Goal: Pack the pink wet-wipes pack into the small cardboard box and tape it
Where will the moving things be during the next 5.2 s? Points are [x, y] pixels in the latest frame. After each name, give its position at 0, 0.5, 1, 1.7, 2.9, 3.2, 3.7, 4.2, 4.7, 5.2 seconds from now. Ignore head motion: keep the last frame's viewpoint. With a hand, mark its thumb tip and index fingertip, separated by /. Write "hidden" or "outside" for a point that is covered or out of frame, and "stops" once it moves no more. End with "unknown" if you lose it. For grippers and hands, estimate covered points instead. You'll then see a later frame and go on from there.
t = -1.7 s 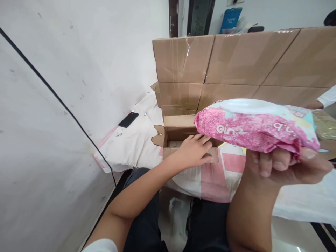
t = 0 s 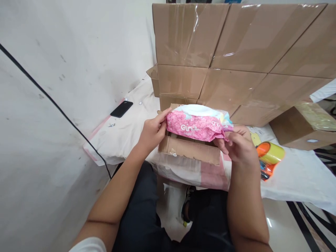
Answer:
pink wet-wipes pack: [198, 123] [195, 125] [192, 125] [190, 124] [192, 127] [192, 127] [192, 127] [191, 127] stops
left hand: [164, 123]/[172, 109] [164, 124]/[172, 116] [162, 127]/[170, 126] [163, 127]/[169, 128] [164, 130]/[166, 134] stops
right hand: [222, 135]/[233, 146] [219, 136]/[233, 144] [215, 136]/[224, 143] [212, 135]/[220, 140] [211, 135]/[217, 140] [210, 134]/[217, 138] [210, 133]/[216, 137] [209, 133]/[216, 137] [207, 131]/[211, 137] [207, 130]/[207, 138]

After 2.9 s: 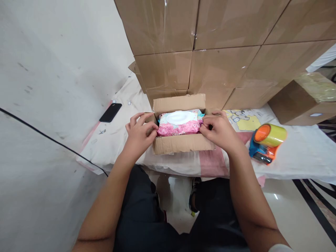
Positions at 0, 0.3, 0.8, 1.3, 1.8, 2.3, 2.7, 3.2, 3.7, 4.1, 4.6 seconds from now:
pink wet-wipes pack: [180, 122] [180, 123] [180, 123] [180, 123] [180, 125] [180, 126] [180, 126] [180, 130] stops
left hand: [154, 130]/[157, 133] [154, 131]/[158, 133] [154, 131]/[158, 133] [154, 131]/[158, 132] [155, 131]/[158, 133] [155, 132]/[159, 133] [157, 132]/[160, 130] [161, 132]/[141, 106] [138, 115]/[151, 101] [140, 113]/[142, 112] [145, 110]/[148, 105]
right hand: [204, 127]/[211, 131] [204, 126]/[210, 130] [203, 125]/[210, 129] [202, 125]/[210, 129] [200, 123]/[205, 129] [200, 123]/[201, 130] [201, 122]/[195, 125] [216, 112]/[222, 98] [228, 123]/[227, 92] [210, 132]/[214, 99] [212, 123]/[211, 103]

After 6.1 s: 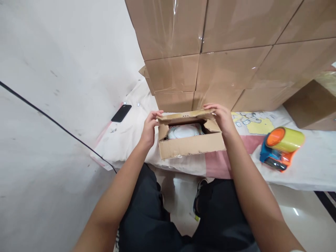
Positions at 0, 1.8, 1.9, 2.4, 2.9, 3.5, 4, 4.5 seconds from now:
small cardboard box: [189, 135] [188, 133] [187, 132] [188, 133] [185, 130] stops
orange and blue tape dispenser with yellow roll: [281, 148] [281, 148] [281, 148] [268, 143] [246, 133] [245, 134] [239, 140] [258, 133]
left hand: [160, 123]/[161, 117] [174, 134]/[176, 120] [183, 142]/[186, 126] [196, 147]/[199, 132] [230, 153]/[232, 148] [236, 157]/[237, 141] [234, 157]/[240, 158] [249, 177]/[254, 178]
right hand: [212, 112]/[206, 110] [318, 135]/outside [307, 146]/[323, 146] [268, 145]/[272, 142] [249, 130]/[247, 126] [251, 125]/[244, 127] [255, 128]/[240, 137] unknown

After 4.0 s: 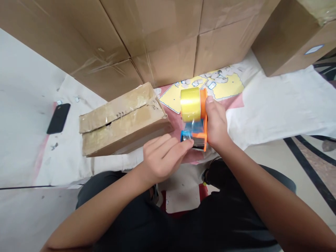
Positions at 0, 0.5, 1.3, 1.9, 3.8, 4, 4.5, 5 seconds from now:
orange and blue tape dispenser with yellow roll: [194, 118] [212, 103] [222, 107] [219, 108] [260, 98] [266, 97] [239, 126] [307, 88]
left hand: [186, 146]/[193, 146] [200, 174]/[206, 174] [202, 174]/[209, 175] [206, 187]/[210, 185] [207, 159]/[199, 160] [207, 159]/[199, 161] [204, 161]/[196, 162] [201, 162]/[195, 166]

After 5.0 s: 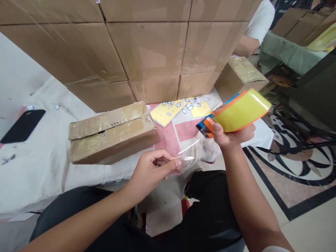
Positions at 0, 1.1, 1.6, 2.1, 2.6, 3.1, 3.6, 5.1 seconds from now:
orange and blue tape dispenser with yellow roll: [234, 115] [212, 124] [216, 121] [229, 118] [201, 131] [210, 125] [222, 120] [214, 126]
left hand: [182, 161]/[178, 166] [177, 158]/[172, 162] [177, 160]/[169, 163] [174, 156]/[162, 162] [176, 153]/[165, 159] [175, 156]/[165, 161] [172, 153]/[164, 159] [174, 153]/[168, 160]

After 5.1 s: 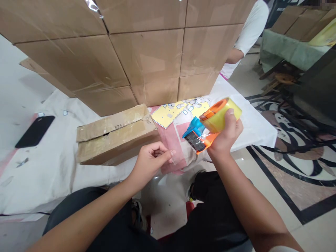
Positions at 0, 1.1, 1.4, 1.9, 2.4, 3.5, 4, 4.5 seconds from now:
orange and blue tape dispenser with yellow roll: [212, 125] [213, 136] [209, 137] [206, 133] [212, 133] [208, 136] [202, 136] [221, 126]
left hand: [175, 152]/[169, 159] [185, 159]/[170, 162] [180, 153]/[165, 158] [177, 150]/[164, 157] [183, 169]/[174, 139] [183, 162]/[173, 146] [178, 153]/[168, 141] [180, 153]/[168, 148]
right hand: [231, 107]/[218, 110] [228, 113]/[211, 118] [223, 114]/[206, 119] [220, 111]/[204, 116] [229, 114]/[209, 120] [217, 122]/[202, 128] [223, 110]/[205, 116] [225, 115]/[212, 119]

